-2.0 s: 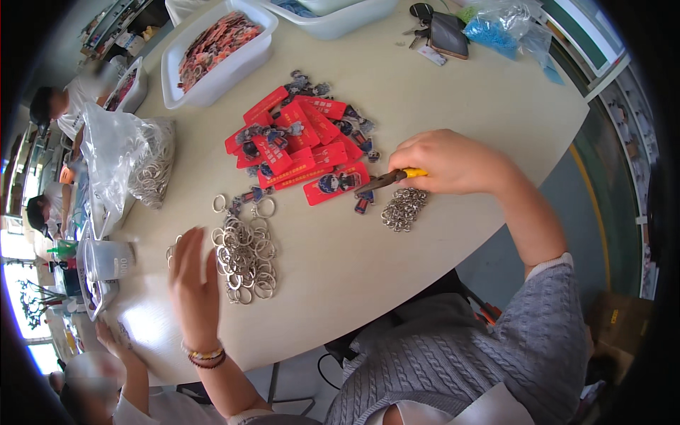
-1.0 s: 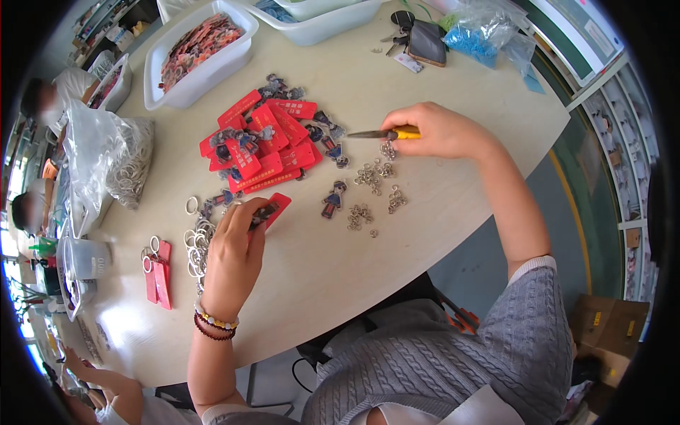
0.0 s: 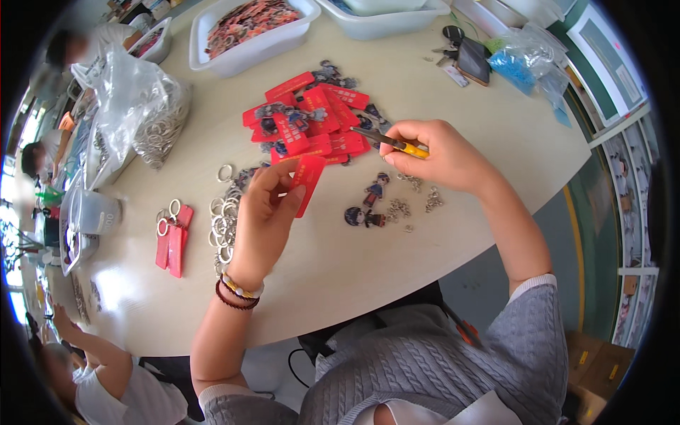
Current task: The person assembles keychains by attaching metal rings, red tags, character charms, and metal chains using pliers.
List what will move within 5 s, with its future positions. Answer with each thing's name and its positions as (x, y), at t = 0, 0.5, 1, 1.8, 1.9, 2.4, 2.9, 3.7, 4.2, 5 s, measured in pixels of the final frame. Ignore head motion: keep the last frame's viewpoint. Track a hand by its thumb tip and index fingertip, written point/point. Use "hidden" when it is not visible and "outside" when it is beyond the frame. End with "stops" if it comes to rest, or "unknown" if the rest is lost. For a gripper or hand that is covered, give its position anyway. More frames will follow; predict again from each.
yellow-handled pliers: (393, 142) (355, 159) (370, 163) (444, 249) (429, 249) (405, 230) (331, 230) (363, 172) (363, 221) (274, 233)
red rectangular tag: (304, 183) (279, 190) (313, 225) (268, 184) (276, 189) (304, 209) (324, 217) (313, 218) (319, 242) (166, 204)
left hand: (301, 193)/(299, 168) (270, 196)/(264, 169) (299, 232)/(304, 224) (262, 193)/(270, 175) (267, 196)/(278, 179) (295, 211)/(299, 197) (324, 244)/(329, 233) (312, 233)/(308, 200) (318, 250)/(326, 232) (148, 182)/(169, 171)
right hand: (391, 162)/(391, 156) (333, 203)/(336, 189) (340, 208)/(351, 191) (439, 259)/(443, 244) (430, 258)/(433, 245) (408, 242)/(403, 227) (342, 233)/(328, 213) (347, 203)/(355, 195) (360, 242)/(358, 230) (285, 234)/(280, 222)

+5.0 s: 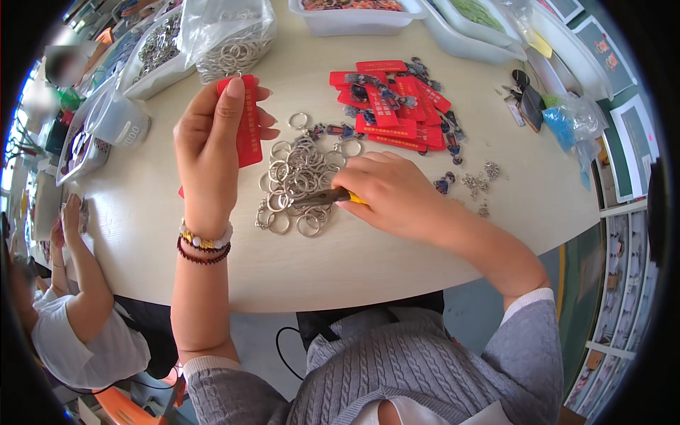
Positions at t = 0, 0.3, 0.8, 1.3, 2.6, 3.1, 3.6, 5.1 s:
yellow-handled pliers: (336, 195) (352, 182) (449, 139) (448, 151) (456, 160) (458, 164) (458, 172) (402, 168)
red rectangular tag: (245, 121) (274, 145) (367, 184) (370, 189) (372, 195) (378, 205) (369, 196) (330, 194)
silver key ring with chain: hidden hidden (406, 160) (405, 174) (416, 189) (417, 192) (417, 200) (340, 206)
left hand: (237, 86)/(261, 88) (264, 111)/(286, 115) (358, 194)/(364, 177) (361, 201)/(368, 180) (358, 205)/(368, 186) (361, 213)/(373, 191) (353, 204)/(368, 182) (327, 193)/(338, 166)
right hand: (347, 201)/(346, 187) (360, 193)/(357, 177) (425, 158)/(421, 161) (426, 171)/(423, 170) (440, 189)/(434, 182) (440, 193)/(435, 186) (443, 198)/(440, 187) (385, 201)/(376, 189)

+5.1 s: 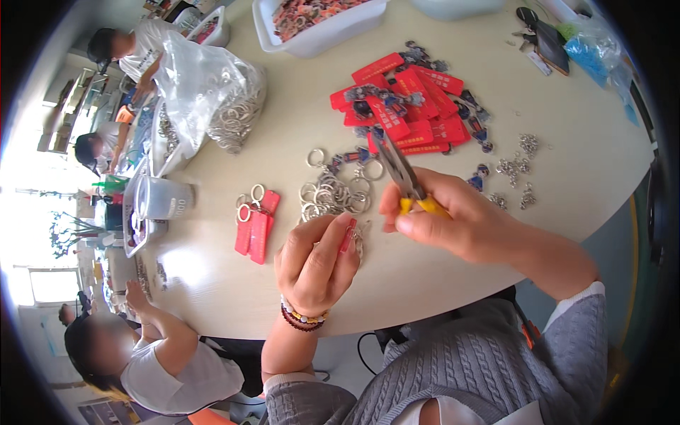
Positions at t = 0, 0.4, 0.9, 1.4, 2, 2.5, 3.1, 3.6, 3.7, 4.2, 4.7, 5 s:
yellow-handled pliers: (412, 191) (390, 226) (386, 227) (398, 216) (501, 157) (491, 232) (512, 217) (472, 219) (476, 218) (452, 193) (438, 213) (449, 212)
red rectangular tag: (346, 238) (338, 250) (345, 249) (350, 245) (253, 232) stops
dark blue character charm: (466, 212) (466, 212) (466, 212) (466, 212) (466, 212) (466, 212) (432, 205) (397, 195) (390, 192) (350, 181) (351, 180) (360, 184)
silver key ring with chain: (358, 246) (353, 253) (355, 255) (359, 252) (243, 209) stops
left hand: (348, 232)/(344, 212) (343, 237)/(329, 214) (338, 231)/(332, 215) (338, 231)/(336, 217) (245, 230)/(237, 212) (430, 226)/(430, 185) (417, 215)/(412, 204) (390, 204)/(384, 195) (384, 199)/(378, 190) (347, 174)/(344, 163) (349, 172)/(348, 162) (363, 176)/(366, 164)
right hand: (400, 232)/(391, 220) (405, 236)/(390, 206) (398, 233)/(399, 209) (403, 232)/(404, 204) (509, 168)/(509, 157) (513, 235)/(514, 229) (518, 229)/(520, 214) (485, 229)/(484, 216) (485, 229)/(483, 214) (468, 200)/(467, 188) (461, 219)/(459, 208) (464, 214)/(460, 206)

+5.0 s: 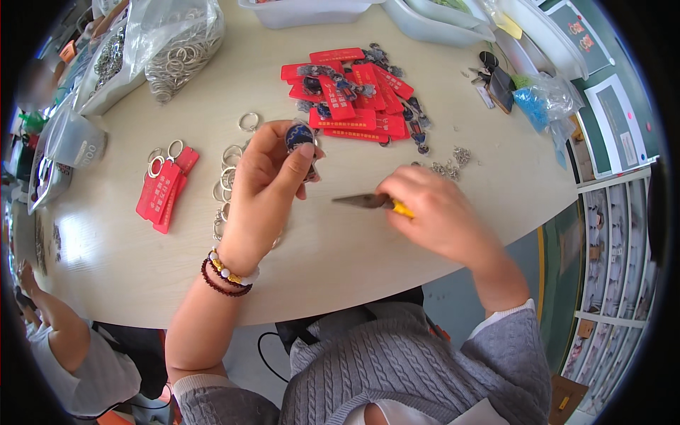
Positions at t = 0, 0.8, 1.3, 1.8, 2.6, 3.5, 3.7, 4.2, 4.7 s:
yellow-handled pliers: (379, 201) (419, 129) (425, 131) (399, 163) (400, 173) (285, 126) (294, 129) (325, 143) (361, 126)
red rectangular tag: hidden hidden (381, 157) (361, 182) (373, 203) (257, 160) (207, 174) (224, 173) (296, 191)
dark blue character charm: (303, 148) (351, 149) stops
left hand: (305, 144)/(308, 135) (352, 131)/(362, 115) (377, 146)/(376, 142) (370, 193)/(368, 177) (362, 206)/(362, 191) (257, 174)/(248, 154) (220, 155)/(219, 141) (220, 149)/(233, 143) (288, 205)/(288, 185)
right hand: (394, 205)/(391, 195) (408, 141)/(412, 126) (405, 153)/(410, 126) (385, 184)/(394, 158) (381, 202)/(387, 176) (262, 156)/(270, 153) (276, 155)/(286, 145) (320, 162)/(321, 153) (337, 157)/(337, 148)

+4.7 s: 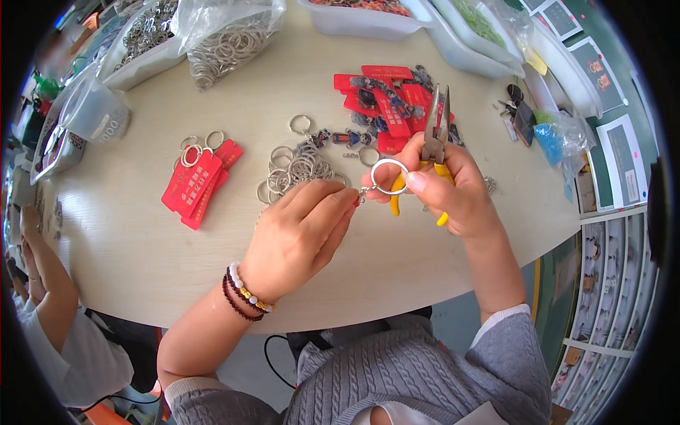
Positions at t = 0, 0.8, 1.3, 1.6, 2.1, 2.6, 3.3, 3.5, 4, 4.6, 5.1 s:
yellow-handled pliers: (432, 152) (428, 169) (370, 202) (359, 202) (356, 208) (356, 210) (361, 217) (359, 218) (382, 213) (470, 197) (392, 209)
red rectangular tag: (356, 202) (337, 192) (321, 202) (319, 208) (320, 213) (319, 211) (322, 215) (322, 219) (322, 219) (206, 165) (199, 175)
silver key ring with chain: (388, 176) (380, 193) (325, 232) (330, 232) (332, 233) (333, 234) (334, 237) (334, 238) (333, 239) (207, 141) (200, 151)
left hand: (345, 214)/(351, 195) (328, 207)/(336, 183) (312, 206)/(321, 179) (312, 206)/(320, 183) (312, 210)/(319, 189) (315, 207)/(320, 187) (315, 213)/(325, 191) (315, 216)/(325, 195) (319, 219)/(328, 195) (198, 149)/(200, 120) (359, 178)/(373, 156)
right hand: (408, 177)/(405, 168) (408, 191)/(399, 182) (376, 219)/(369, 182) (376, 217)/(364, 182) (374, 222)/(365, 184) (367, 229)/(363, 202) (368, 230)/(375, 198) (373, 233)/(374, 201) (373, 234)/(378, 207) (470, 202)/(476, 197) (420, 212)/(418, 203)

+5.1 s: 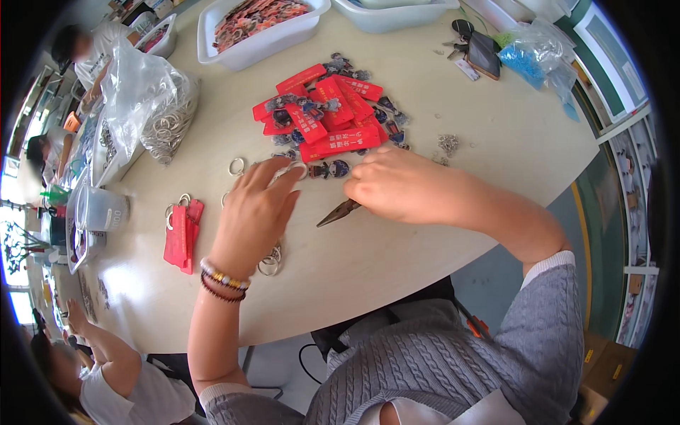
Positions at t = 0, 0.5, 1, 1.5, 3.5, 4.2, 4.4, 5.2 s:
yellow-handled pliers: (346, 207) (352, 200) (385, 155) (373, 163) (353, 254) (296, 178) (305, 166) (349, 162)
red rectangular tag: (336, 142) (358, 132) (310, 148) (337, 207) (333, 268) (223, 222) (241, 222) (303, 233)
silver key ring with chain: (297, 171) (297, 171) (297, 171) (297, 171) (297, 171) hidden hidden (306, 209)
left hand: (295, 193)/(299, 170) (339, 151)/(345, 126) (326, 149)/(314, 135) (348, 220)/(337, 218) (342, 275)/(335, 262) (220, 198)/(238, 198) (237, 205)/(252, 202) (299, 241)/(296, 215)
right hand: (377, 200)/(373, 192) (375, 199)/(365, 190) (360, 179)/(365, 172) (359, 196)/(359, 187) (362, 255)/(347, 245) (313, 178)/(308, 164) (326, 170)/(322, 161) (329, 200)/(329, 195)

